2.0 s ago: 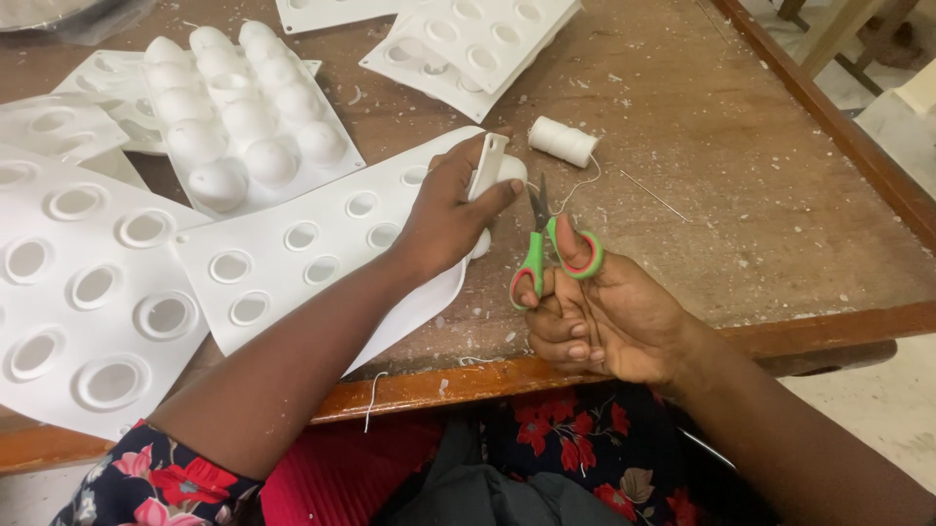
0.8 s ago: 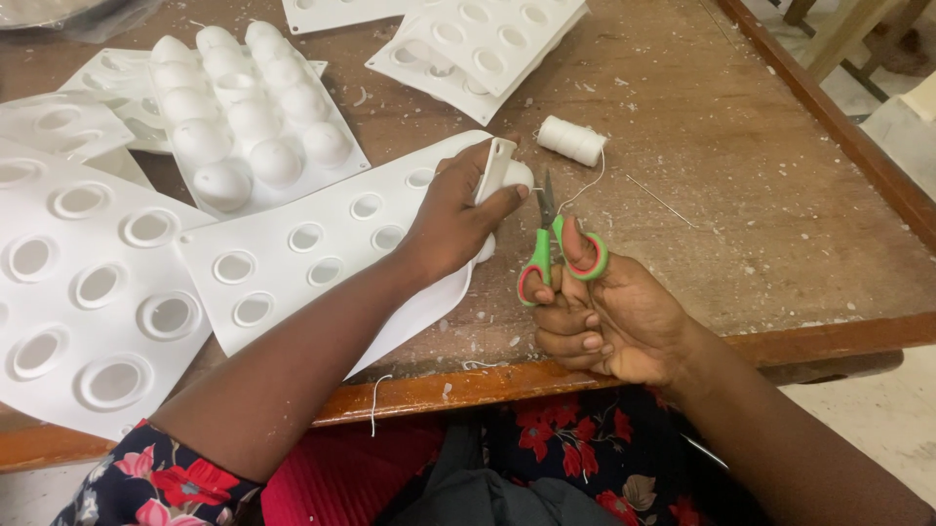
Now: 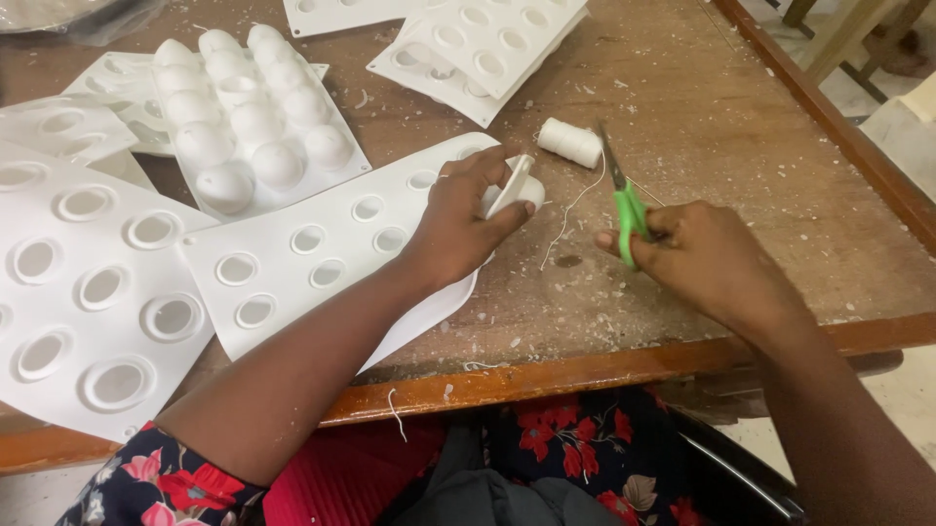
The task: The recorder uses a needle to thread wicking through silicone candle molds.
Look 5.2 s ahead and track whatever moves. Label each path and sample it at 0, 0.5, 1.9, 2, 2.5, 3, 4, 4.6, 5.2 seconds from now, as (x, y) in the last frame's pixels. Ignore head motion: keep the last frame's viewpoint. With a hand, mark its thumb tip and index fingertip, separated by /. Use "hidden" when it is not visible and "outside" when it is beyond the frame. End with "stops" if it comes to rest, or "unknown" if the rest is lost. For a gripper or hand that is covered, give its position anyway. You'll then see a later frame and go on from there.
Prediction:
green-handled scissors: (623, 197) (671, 255) (618, 287) stops
white silicone mold with small cavities: (344, 260) (366, 260) (352, 261) stops
long metal needle: (648, 194) (648, 194) hidden hidden (509, 176) (497, 170) (512, 176) (494, 168) (523, 195)
white wick thread: (567, 213) (567, 213) (567, 213) (567, 213) (567, 213) (577, 190) (555, 170) (549, 203) (575, 178)
left hand: (527, 209)/(514, 191) (532, 245)/(519, 185) (526, 225)/(554, 179) (515, 223)/(549, 185) (460, 197)/(469, 183) (484, 201)/(486, 195) (511, 212)/(510, 209) (507, 209)/(509, 208) (524, 233)/(535, 214)
right hand: (617, 242)/(629, 268) (703, 287)/(717, 242) (586, 221)/(593, 220) (550, 230)/(553, 227) (528, 243)/(526, 258) (526, 279)/(534, 270) (517, 211)/(513, 233) (525, 211)/(520, 212) (547, 181)/(546, 172)

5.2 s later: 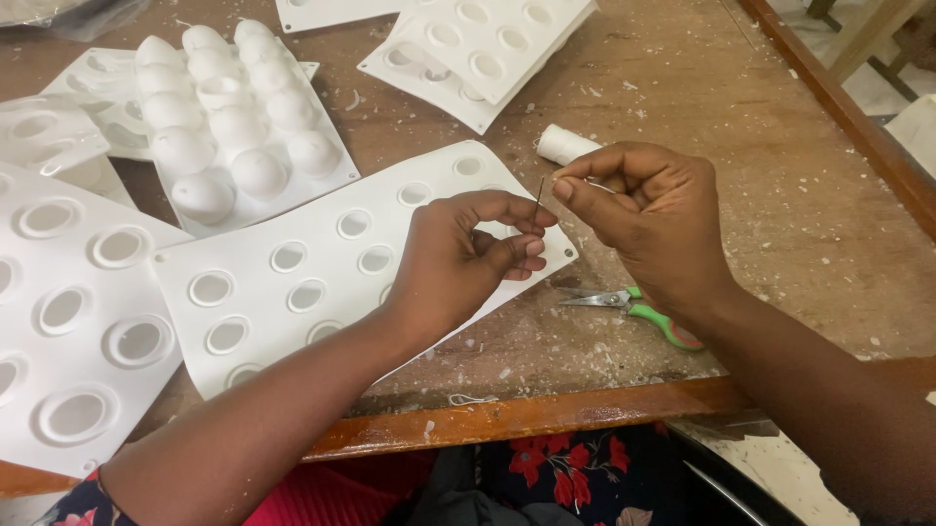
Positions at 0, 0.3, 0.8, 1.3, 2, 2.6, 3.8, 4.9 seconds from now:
long metal needle: (537, 206) (540, 210) (541, 213) (541, 213) (541, 215) (543, 216) (529, 183) (510, 184)
white wick thread: (592, 186) (593, 191) (591, 195) (590, 195) (587, 196) (587, 193) (564, 207) (561, 220)
left hand: (536, 244)/(548, 223) (539, 247)/(550, 224) (537, 247)/(548, 225) (537, 246)/(545, 224) (533, 243)/(546, 227) (535, 244)/(548, 231) (532, 217)/(542, 204) (528, 211)/(532, 214)
right hand: (563, 190)/(561, 180) (562, 197)/(561, 181) (558, 200)/(555, 186) (558, 201)/(553, 190) (558, 204)/(551, 195) (558, 200)/(551, 200) (555, 216)/(552, 217) (546, 235)/(545, 210)

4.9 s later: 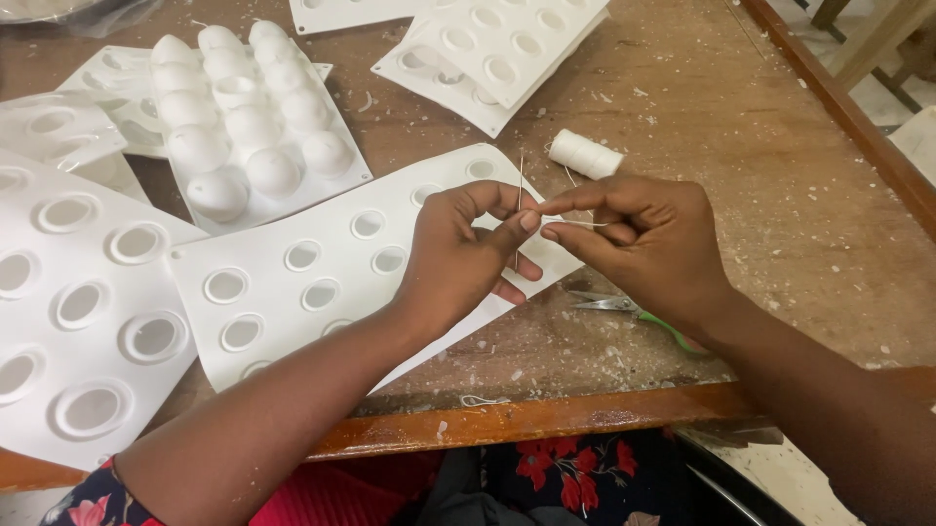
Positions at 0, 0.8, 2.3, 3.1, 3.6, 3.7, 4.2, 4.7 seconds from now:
white wick thread: (570, 224) (573, 228) (554, 199) (546, 167) (549, 167) (549, 167) (550, 169) (545, 214)
left hand: (538, 214)/(541, 217) (542, 220)/(547, 229) (530, 208)/(539, 204) (529, 197)/(540, 190) stops
right hand: (556, 238)/(555, 213) (555, 232)/(556, 213) (537, 156)/(535, 151) (538, 165)/(532, 163) stops

